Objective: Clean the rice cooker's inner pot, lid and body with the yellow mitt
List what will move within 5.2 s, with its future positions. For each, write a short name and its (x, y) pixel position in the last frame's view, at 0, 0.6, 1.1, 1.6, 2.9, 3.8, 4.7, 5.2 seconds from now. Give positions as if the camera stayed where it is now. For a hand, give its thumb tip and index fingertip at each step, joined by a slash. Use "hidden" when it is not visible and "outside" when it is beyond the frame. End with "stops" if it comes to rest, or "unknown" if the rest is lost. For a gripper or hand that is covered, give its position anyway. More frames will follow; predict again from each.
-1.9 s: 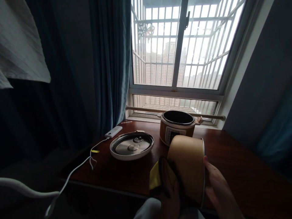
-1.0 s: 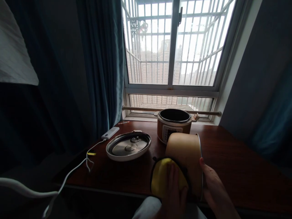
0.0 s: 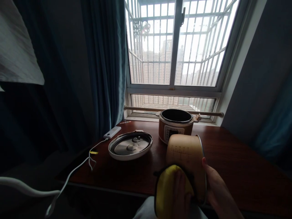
gold rice cooker inner pot: (186, 164) (187, 161) (182, 161) (184, 156) (185, 159) stops
yellow mitt with black trim: (172, 190) (167, 171) (164, 185) (167, 171) (159, 171) (161, 175) (163, 185) (168, 189)
left hand: (184, 192)/(181, 175) (177, 184)/(169, 169) (179, 187)/(173, 170) (178, 183)/(170, 166) (169, 176)/(159, 165) (171, 180)/(160, 168) (175, 183)/(163, 168) (183, 195)/(183, 178)
right hand: (201, 159)/(190, 160) (205, 174)/(197, 173) (196, 158)/(188, 158) (201, 162)/(191, 162) (202, 166)/(191, 165) (202, 162)/(192, 161) (199, 161)/(191, 159) (195, 170)/(187, 171)

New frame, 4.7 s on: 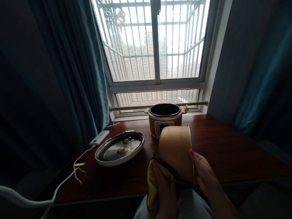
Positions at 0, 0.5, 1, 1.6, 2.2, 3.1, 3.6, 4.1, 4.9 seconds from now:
gold rice cooker inner pot: (176, 154) (176, 154) (177, 153) (178, 153) (183, 155) (177, 171) (174, 175) stops
yellow mitt with black trim: (158, 181) (163, 184) (158, 179) (164, 179) (153, 166) (151, 170) (147, 173) (148, 173) (160, 145)
left hand: (169, 176)/(157, 165) (178, 185)/(176, 170) (169, 175)/(158, 164) (178, 182)/(173, 168) (165, 174)/(155, 162) (169, 184)/(171, 166) (162, 190)/(165, 172) (164, 193)/(169, 174) (162, 146)/(165, 142)
right hand: (188, 151)/(181, 151) (186, 161)/(179, 163) (188, 160)/(181, 158) (189, 157)/(181, 158) (203, 160)/(197, 156) unknown

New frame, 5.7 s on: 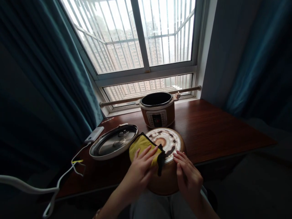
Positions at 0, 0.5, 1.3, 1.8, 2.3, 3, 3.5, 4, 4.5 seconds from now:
yellow mitt with black trim: (146, 152) (151, 162) (163, 153) (175, 142) (166, 150) (157, 139) (180, 138) (180, 155) (163, 154)
left hand: (156, 165)/(163, 153) (169, 175)/(175, 154) (139, 158)/(129, 145) (142, 158)/(137, 148) stops
right hand: (179, 167)/(173, 159) (183, 166)/(176, 156) (150, 180)/(149, 155) (174, 141)/(169, 138) (160, 156)/(154, 151) (148, 139)/(143, 134) (175, 130)/(171, 131) (178, 170)/(173, 156) (152, 157)/(149, 150)

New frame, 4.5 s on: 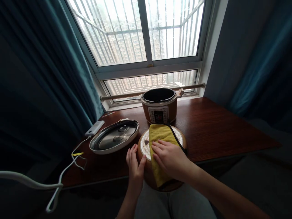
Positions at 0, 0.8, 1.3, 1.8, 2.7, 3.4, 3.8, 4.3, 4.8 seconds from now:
yellow mitt with black trim: (165, 152) (186, 141) (182, 148) (164, 153) (163, 153) (149, 154) (146, 138) (147, 137) (150, 136)
left hand: (142, 154)/(138, 146) (142, 154)/(138, 146) (141, 154)/(138, 147) (141, 155)/(137, 146) (180, 161)/(176, 145) (158, 159)/(159, 146) (145, 137)/(151, 132) (154, 130)/(157, 124) (156, 134)/(159, 127)
right hand: (154, 155)/(150, 147) (184, 132)/(177, 128) (180, 148)/(175, 138) (149, 162)/(146, 152) (187, 150)/(181, 143) stops

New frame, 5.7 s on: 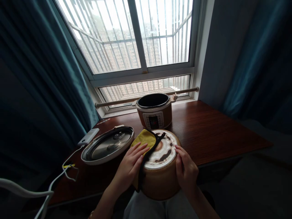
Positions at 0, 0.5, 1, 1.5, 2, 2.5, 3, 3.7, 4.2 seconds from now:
gold rice cooker inner pot: (160, 164) (158, 163) (158, 164) (156, 160) (157, 161) (168, 154) (179, 135) (198, 129) (215, 129)
yellow mitt with black trim: (145, 151) (142, 150) (142, 164) (162, 162) (161, 171) (186, 168) (204, 143) (226, 121) (220, 112)
left hand: (143, 157)/(151, 149) (134, 157)/(139, 150) (130, 163)/(129, 155) (126, 182)/(127, 176) (132, 184)/(134, 179) (135, 187)/(139, 174) (152, 142)/(152, 138) (170, 135)/(171, 139) (192, 146)/(194, 140)
right hand: (179, 158)/(174, 150) (179, 158)/(174, 151) (170, 158)/(165, 149) (146, 178)/(144, 161) (147, 204)/(139, 189) (166, 192)/(156, 185) (189, 157)/(183, 150) (218, 116)/(220, 110) (211, 107)/(209, 106)

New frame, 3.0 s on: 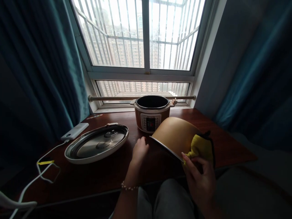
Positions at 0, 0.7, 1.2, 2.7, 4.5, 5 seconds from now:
gold rice cooker inner pot: (178, 141) (193, 135) (207, 137) (211, 142) stops
yellow mitt with black trim: (201, 151) (222, 132) (215, 122) hidden (168, 161) (168, 161)
left hand: (148, 145)/(148, 140) (168, 140)/(169, 144) (190, 153)/(192, 147) (204, 176)/(205, 160) unknown
right hand: (188, 164)/(182, 156) (217, 127)/(219, 121) (209, 117)/(206, 115) unknown

